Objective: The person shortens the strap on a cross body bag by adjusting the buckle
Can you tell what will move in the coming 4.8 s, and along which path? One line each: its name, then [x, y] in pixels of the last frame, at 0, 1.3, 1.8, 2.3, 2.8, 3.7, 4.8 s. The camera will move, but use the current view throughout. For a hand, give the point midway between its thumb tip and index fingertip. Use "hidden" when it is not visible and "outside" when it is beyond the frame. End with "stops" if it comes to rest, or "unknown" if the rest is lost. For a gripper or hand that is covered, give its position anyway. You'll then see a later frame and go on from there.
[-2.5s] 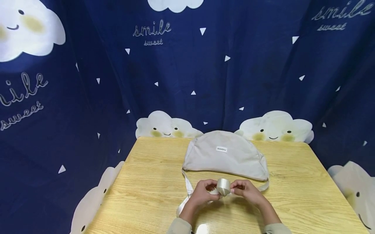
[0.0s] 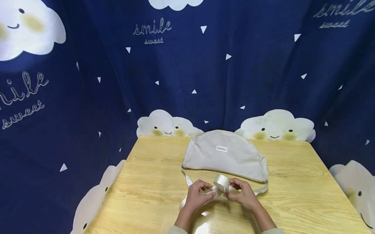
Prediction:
left hand: [215, 190] [205, 188] [206, 189] [217, 187] [215, 188] [208, 187] [222, 187]

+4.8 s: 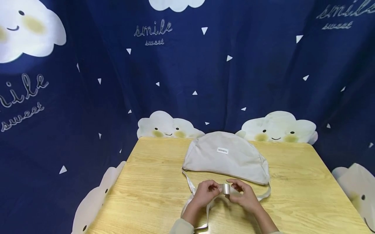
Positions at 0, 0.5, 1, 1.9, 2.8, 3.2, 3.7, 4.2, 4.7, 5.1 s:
left hand: [222, 189] [221, 186] [218, 187] [205, 185] [199, 183] [194, 179] [186, 174] [186, 170] [187, 167] [186, 167]
right hand: [228, 188] [227, 188] [228, 189] [231, 188] [236, 189] [238, 192] [244, 195] [247, 194] [245, 197] [246, 197]

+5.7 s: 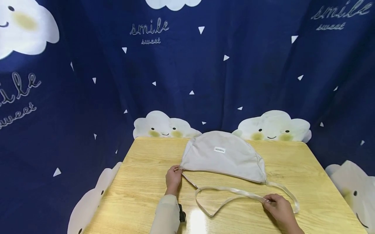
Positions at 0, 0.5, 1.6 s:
right hand: [264, 201] [279, 200] [288, 194]

